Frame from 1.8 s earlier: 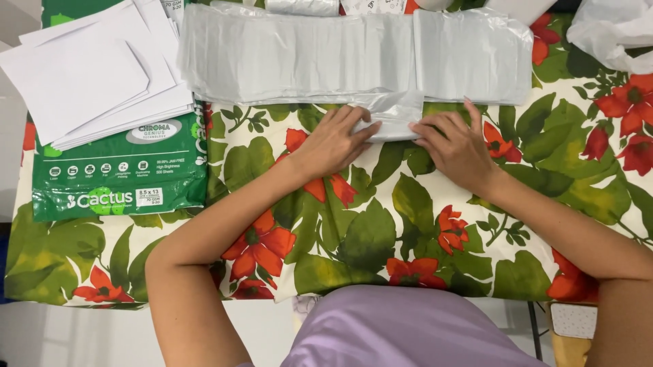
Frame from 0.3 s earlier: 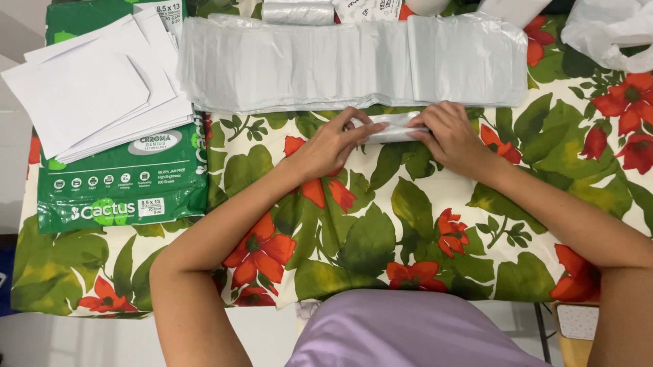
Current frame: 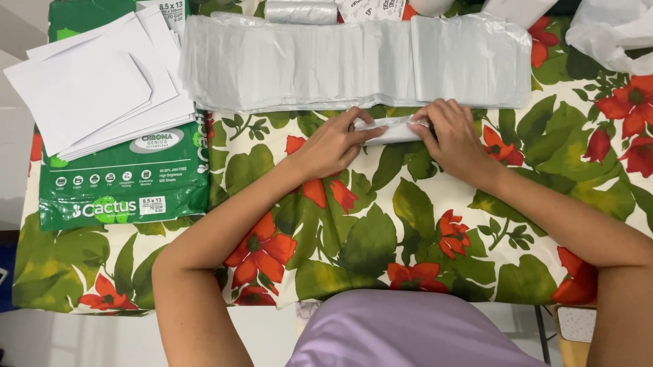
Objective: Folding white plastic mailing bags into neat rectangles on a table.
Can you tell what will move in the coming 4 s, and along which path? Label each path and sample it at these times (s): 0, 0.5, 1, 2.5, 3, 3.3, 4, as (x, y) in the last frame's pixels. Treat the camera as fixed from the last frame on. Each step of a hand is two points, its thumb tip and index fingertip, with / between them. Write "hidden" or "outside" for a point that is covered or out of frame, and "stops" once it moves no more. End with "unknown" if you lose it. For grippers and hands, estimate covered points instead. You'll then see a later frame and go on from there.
roll of white plastic bags: (393, 131) (394, 130) (392, 130) (423, 159) (474, 132) (566, 99) (570, 106)
left hand: (360, 140)/(381, 132) (370, 141)/(382, 129) (363, 138)/(386, 127) (381, 157)/(393, 149) (382, 172)/(398, 167) (368, 174)/(391, 168) (363, 170)/(384, 164)
right hand: (412, 128)/(415, 120) (406, 136)/(409, 127) (402, 126)/(404, 121) (422, 136)/(386, 155) (476, 146)/(458, 138) (569, 100)/(570, 98) (480, 58)/(490, 29)

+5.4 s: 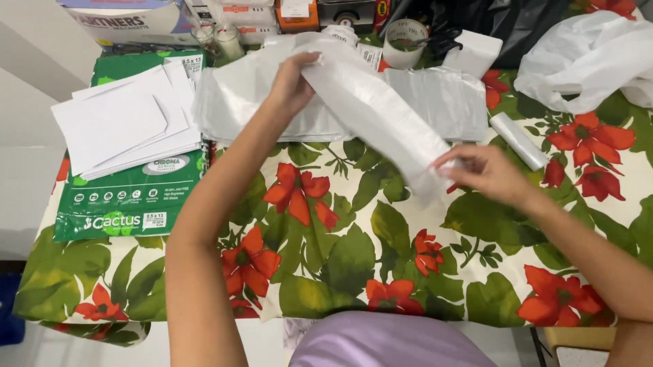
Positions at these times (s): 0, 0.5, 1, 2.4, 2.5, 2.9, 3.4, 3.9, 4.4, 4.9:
roll of white plastic bags: (519, 141) (519, 141) (509, 129) (379, 164) (375, 161) (358, 162) (356, 169) stops
long white plastic bag: (372, 110) (369, 88) (353, 92) (346, 101) (346, 101) (353, 107) (358, 114) (357, 111) (352, 113) (351, 114)
right hand: (443, 169)/(435, 163) (387, 193)/(376, 182) (485, 155)/(486, 146) (392, 155)/(376, 163) (390, 162)/(381, 162) (365, 165)/(362, 157) (362, 172)/(361, 163) (366, 170)/(365, 161) (365, 171)/(363, 160) (376, 196)/(367, 173)

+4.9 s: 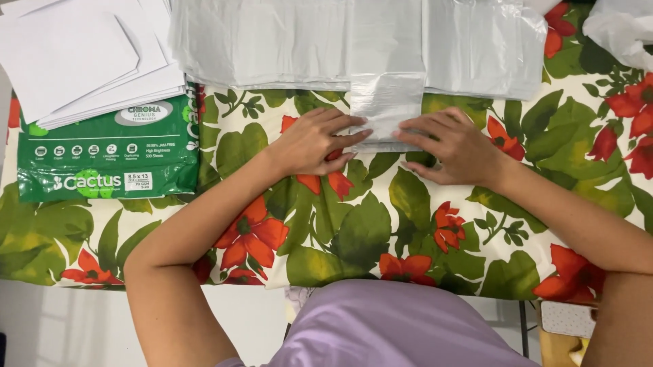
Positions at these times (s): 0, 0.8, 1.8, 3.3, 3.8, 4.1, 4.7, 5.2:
long white plastic bag: (387, 61) (390, 55) (386, 47) stops
left hand: (352, 153)/(365, 139) (362, 135)/(365, 131) (373, 131)/(372, 123) (360, 132)/(375, 125) (368, 140)/(378, 127) (357, 129)/(374, 123) (347, 133)/(375, 128) (364, 135)/(369, 124)
right hand: (401, 165)/(394, 137) (408, 135)/(415, 134) (399, 129)/(393, 120) (407, 119)/(421, 110) (405, 140)/(407, 130) (406, 130)/(409, 126) (407, 124)/(414, 114) (407, 137)/(410, 124)

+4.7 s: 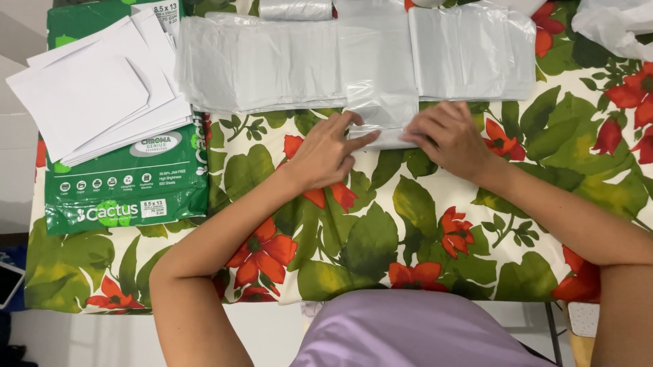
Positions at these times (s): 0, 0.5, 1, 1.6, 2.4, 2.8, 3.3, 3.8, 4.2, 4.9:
left hand: (347, 147)/(375, 140) (365, 148)/(369, 137) (352, 136)/(376, 131) (364, 144)/(376, 130) (367, 144)/(380, 132) (356, 142)/(381, 139) (368, 149)/(380, 139) (364, 139)/(382, 138) (349, 151)/(376, 133) (369, 152)/(374, 138)
right hand: (405, 134)/(411, 124) (407, 147)/(408, 134) (408, 126)/(412, 124) (407, 138)/(412, 125) (406, 139)/(408, 128) (408, 135)/(412, 128) (405, 145)/(412, 132) (396, 151)/(403, 143) (401, 152)/(395, 140) (407, 146)/(402, 134)

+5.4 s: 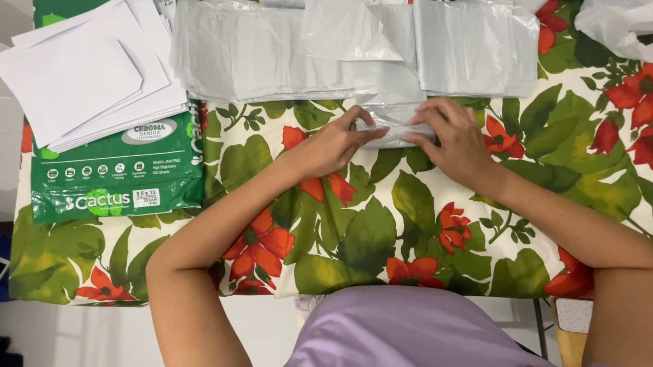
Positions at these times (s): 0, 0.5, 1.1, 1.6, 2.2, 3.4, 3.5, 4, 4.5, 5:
long white plastic bag: (382, 71) (383, 70) (378, 77) (373, 80) (365, 87) (391, 73) (395, 75) (392, 81) (394, 89) (396, 92)
left hand: (361, 140)/(382, 135) (374, 139)/(374, 130) (372, 157)/(381, 130) (359, 134)/(384, 135) (367, 142)/(385, 132) (373, 155)/(383, 141) (372, 150)/(380, 139) (370, 152)/(387, 145) (369, 147)/(390, 138) (376, 152)/(386, 141)
right hand: (408, 137)/(416, 124) (408, 139)/(405, 127) (402, 148)/(408, 127) (408, 134)/(416, 124) (405, 141)/(408, 129) (409, 155)/(408, 143) (412, 153)/(410, 142) (417, 142)/(417, 132) (412, 144)/(416, 137) (408, 153)/(416, 138)

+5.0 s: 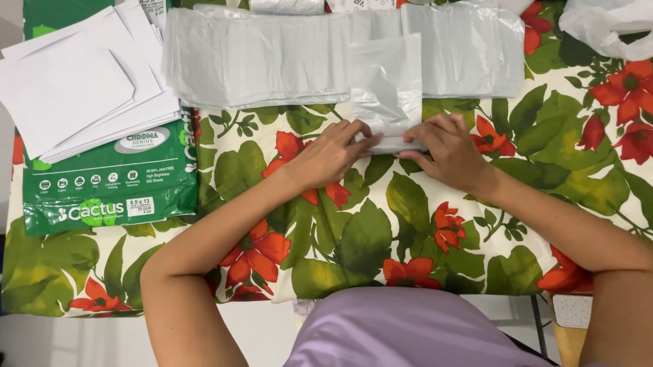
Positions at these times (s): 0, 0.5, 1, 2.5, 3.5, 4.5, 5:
long white plastic bag: (387, 94) (383, 104) (387, 109) (393, 136) (390, 141) (398, 139) (398, 140)
left hand: (369, 154)/(378, 143) (372, 173)/(381, 149) (372, 169)/(385, 148) (368, 151)/(388, 134) (350, 156)/(375, 141) (355, 151)/(377, 124) (354, 156)/(369, 141)
right hand: (401, 154)/(408, 139) (395, 167)/(401, 144) (405, 145)/(409, 133) (405, 146)/(406, 137) (402, 161)/(396, 140) (418, 159)/(414, 134) (423, 159)/(417, 129)

